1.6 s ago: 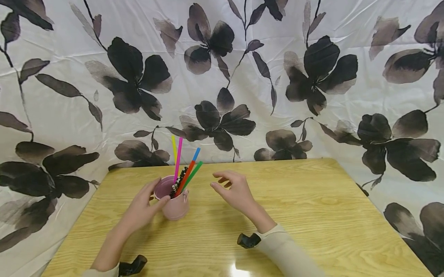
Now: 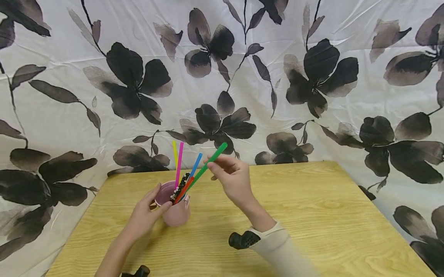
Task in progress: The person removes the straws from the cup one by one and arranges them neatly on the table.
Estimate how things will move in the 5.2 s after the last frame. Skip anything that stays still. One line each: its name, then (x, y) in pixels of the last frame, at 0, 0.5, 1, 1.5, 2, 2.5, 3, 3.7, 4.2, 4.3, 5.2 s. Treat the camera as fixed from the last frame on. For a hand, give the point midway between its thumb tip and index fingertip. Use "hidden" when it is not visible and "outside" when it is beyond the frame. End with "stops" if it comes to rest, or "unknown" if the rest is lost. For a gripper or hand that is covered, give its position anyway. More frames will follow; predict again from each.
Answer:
green straw: (203, 171) (235, 140) (229, 168) (217, 192) (213, 206) (211, 211) stops
right hand: (202, 161) (237, 120) (224, 141) (209, 164) (205, 178) (203, 185) (203, 186) (203, 187) (203, 187) (203, 187) (200, 176)

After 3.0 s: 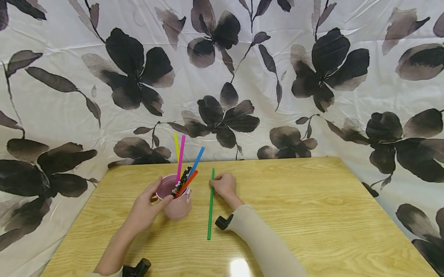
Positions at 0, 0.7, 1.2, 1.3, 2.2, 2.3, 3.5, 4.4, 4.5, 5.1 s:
blue straw: (193, 169) (193, 169) (193, 169) (193, 169) (193, 169) (193, 169) (195, 171) (210, 154) (217, 149) (227, 166)
right hand: (205, 180) (204, 181) (204, 181) (204, 181) (203, 170) (201, 169) (186, 174) (210, 141) (218, 134) (224, 142)

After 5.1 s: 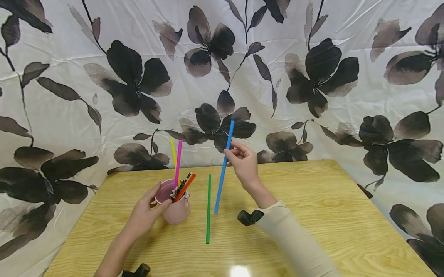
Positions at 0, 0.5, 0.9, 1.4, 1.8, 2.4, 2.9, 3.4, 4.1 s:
blue straw: (223, 169) (222, 193) (220, 203) (219, 209) stops
right hand: (221, 146) (215, 167) (213, 178) (212, 184) stops

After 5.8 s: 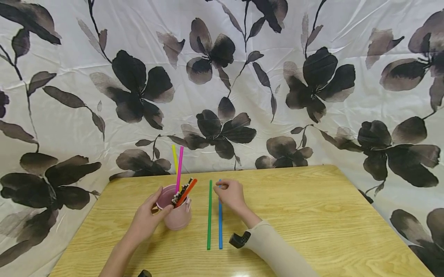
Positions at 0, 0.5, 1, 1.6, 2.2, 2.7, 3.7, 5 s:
red straw: (187, 192) (187, 192) (187, 193) (182, 196) (192, 187) (224, 177) (236, 208) (232, 216)
right hand: (209, 184) (195, 183) (183, 192) (175, 195) (193, 179) (232, 156) (228, 174) (223, 187)

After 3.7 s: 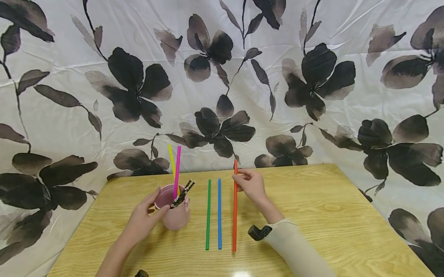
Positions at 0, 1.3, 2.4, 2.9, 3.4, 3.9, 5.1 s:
red straw: (235, 207) (232, 215) stops
right hand: (227, 173) (222, 186) (222, 186) (221, 186) (222, 183) (207, 169) (172, 160)

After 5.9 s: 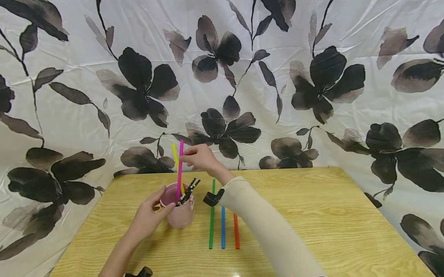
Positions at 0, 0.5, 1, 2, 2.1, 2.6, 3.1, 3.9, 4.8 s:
magenta straw: (180, 171) (184, 162) (211, 126) (250, 176) (250, 181) (248, 198) (247, 207) (245, 213) (245, 214)
right hand: (175, 157) (181, 142) (216, 112) (241, 145) (240, 149) (237, 168) (236, 179) (235, 186) (235, 188)

